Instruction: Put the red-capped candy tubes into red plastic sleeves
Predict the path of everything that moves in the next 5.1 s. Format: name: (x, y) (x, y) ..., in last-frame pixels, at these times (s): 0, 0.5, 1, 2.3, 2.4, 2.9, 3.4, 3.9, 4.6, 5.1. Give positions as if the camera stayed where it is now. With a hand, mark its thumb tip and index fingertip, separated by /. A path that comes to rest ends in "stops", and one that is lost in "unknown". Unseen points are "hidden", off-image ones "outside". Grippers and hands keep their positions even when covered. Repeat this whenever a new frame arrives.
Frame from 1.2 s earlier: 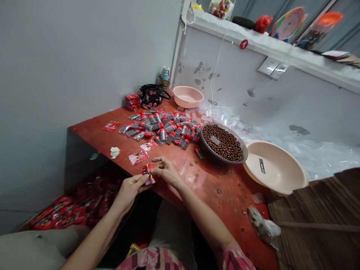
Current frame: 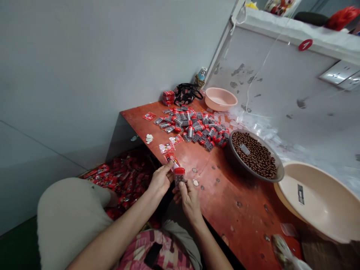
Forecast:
red plastic sleeve: (172, 160) (173, 161) (180, 160) (176, 164) (177, 164) (170, 165) (146, 165) hidden hidden hidden
red-capped candy tube: (179, 176) (181, 176) (181, 175) (178, 177) (178, 173) (171, 170) (149, 169) hidden hidden hidden
red plastic sleeve: (166, 148) (166, 148) (166, 148) (166, 148) (166, 148) (166, 148) (166, 148) (170, 147) (170, 150) (191, 171)
left hand: (172, 162)/(172, 163) (173, 162)/(172, 162) (180, 164)/(180, 167) (180, 172)/(180, 179) (180, 172)/(180, 178) (175, 173)/(175, 175) (149, 172)/(151, 172) (168, 151)/(170, 146) (169, 153)/(170, 153) (184, 176)/(189, 174)
right hand: (182, 183)/(178, 183) (183, 182)/(179, 182) (183, 180)/(180, 179) (182, 177)/(177, 183) (181, 177)/(177, 180) (174, 180)/(176, 177) (158, 179)/(164, 178) (169, 181)/(170, 185) (174, 179)/(175, 183) (191, 176)/(191, 170)

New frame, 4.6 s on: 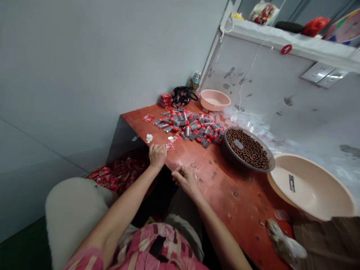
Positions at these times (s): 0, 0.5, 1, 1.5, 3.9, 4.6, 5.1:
red plastic sleeve: (169, 147) (190, 166) (193, 201) (205, 220) hidden (198, 137) (192, 154)
bunch of red-capped candy tubes: (202, 135) (202, 135) (202, 135) (202, 135) (196, 148) (212, 161) (212, 161)
left hand: (169, 149)/(170, 150) (183, 168)/(187, 166) (187, 200)/(186, 194) (206, 223)/(199, 219) unknown
right hand: (174, 172)/(175, 175) (189, 167)/(190, 163) (188, 194)/(187, 182) (196, 207)/(193, 194) (200, 138)/(202, 132) (219, 176)/(215, 171) (204, 178)/(197, 171)

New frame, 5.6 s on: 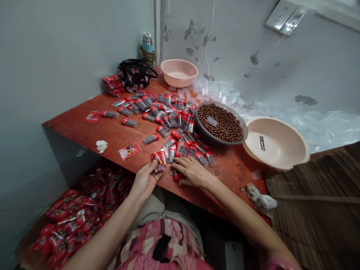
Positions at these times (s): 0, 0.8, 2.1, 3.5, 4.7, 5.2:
red-capped candy tube: (177, 175) (173, 173) (166, 172) (166, 167) hidden hidden
left hand: (156, 162)/(156, 163) (155, 164)/(155, 163) (160, 162)/(160, 164) (167, 167)/(168, 172) (116, 187)/(120, 181) (129, 154)/(130, 150)
right hand: (179, 185)/(171, 165) (172, 183)/(174, 162) (169, 180)/(167, 177) (169, 174)/(167, 173) (167, 164)/(167, 161) (168, 155)/(173, 152)

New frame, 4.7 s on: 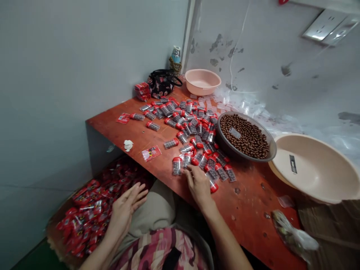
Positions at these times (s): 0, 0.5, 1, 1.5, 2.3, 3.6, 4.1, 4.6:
red plastic sleeve: (151, 153) (151, 152) (167, 158) (167, 171) (180, 186) (186, 195) (171, 165) (174, 165)
red-capped candy tube: (186, 160) (186, 159) (177, 158) (183, 159) (179, 176) (183, 180) (192, 181) (182, 183)
left hand: (137, 186)/(140, 181) (151, 155)/(151, 151) (162, 166)/(164, 157) (167, 172)/(165, 177) (178, 191)/(181, 192) (186, 196)/(188, 202) (170, 168)/(171, 170) (175, 167)/(176, 168)
right hand: (186, 171)/(186, 168) (186, 161)/(192, 159) (170, 161)/(175, 158) (178, 162)/(179, 162) (182, 179)/(177, 174) (191, 180)/(179, 173) (198, 173)/(192, 173) (185, 185)/(186, 176)

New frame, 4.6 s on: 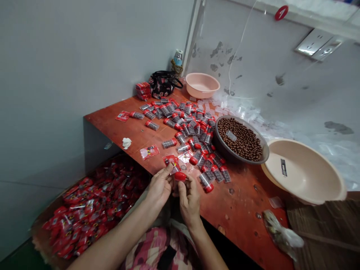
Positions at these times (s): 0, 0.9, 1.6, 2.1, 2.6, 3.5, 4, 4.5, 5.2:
red-capped candy tube: (180, 181) (181, 178) (181, 174) (178, 174) (173, 178) hidden hidden hidden hidden
red plastic sleeve: (150, 152) (150, 152) (150, 152) (150, 152) (150, 152) (150, 152) (151, 150) (159, 159) (153, 164)
left hand: (174, 166)/(174, 167) (180, 172)/(180, 178) (181, 172)/(180, 178) (180, 172)/(180, 177) (174, 172)/(174, 174) (131, 179)/(134, 175) (150, 156)/(152, 151) (157, 164)/(157, 156) (155, 163)/(155, 166)
right hand: (182, 184)/(183, 175) (183, 179)/(187, 170) (184, 177)/(189, 169) (180, 179)/(184, 172) (177, 185)/(180, 179) (169, 181)/(170, 179) (169, 178)/(169, 181) (164, 157)/(166, 148) (171, 169)/(176, 168)

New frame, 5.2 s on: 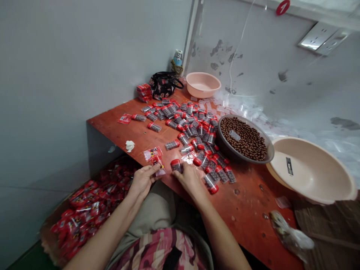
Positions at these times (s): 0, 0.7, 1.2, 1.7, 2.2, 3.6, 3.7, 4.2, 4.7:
red plastic sleeve: (157, 167) (167, 163) (172, 163) (174, 163) (173, 167) hidden hidden hidden hidden
red-capped candy tube: (176, 167) (175, 180) (176, 178) (177, 180) (174, 180) hidden hidden hidden hidden
red plastic sleeve: (152, 154) (152, 154) (152, 154) (152, 154) (152, 154) (155, 153) (156, 153) (165, 170) (175, 180)
left hand: (159, 165)/(159, 168) (168, 164)/(167, 166) (174, 170)/(175, 171) (176, 172)/(177, 176) (175, 175)/(177, 179) (154, 156)/(158, 153) (154, 155)/(158, 153) (165, 170)/(165, 160) (177, 178)/(174, 183)
right hand: (175, 171)/(180, 170) (176, 184)/(176, 180) (178, 184)/(178, 178) (179, 182)/(178, 179) (178, 183)/(177, 180) (169, 178)/(168, 179) (167, 175)/(166, 177) (172, 167)/(174, 158) (211, 184)/(199, 175)

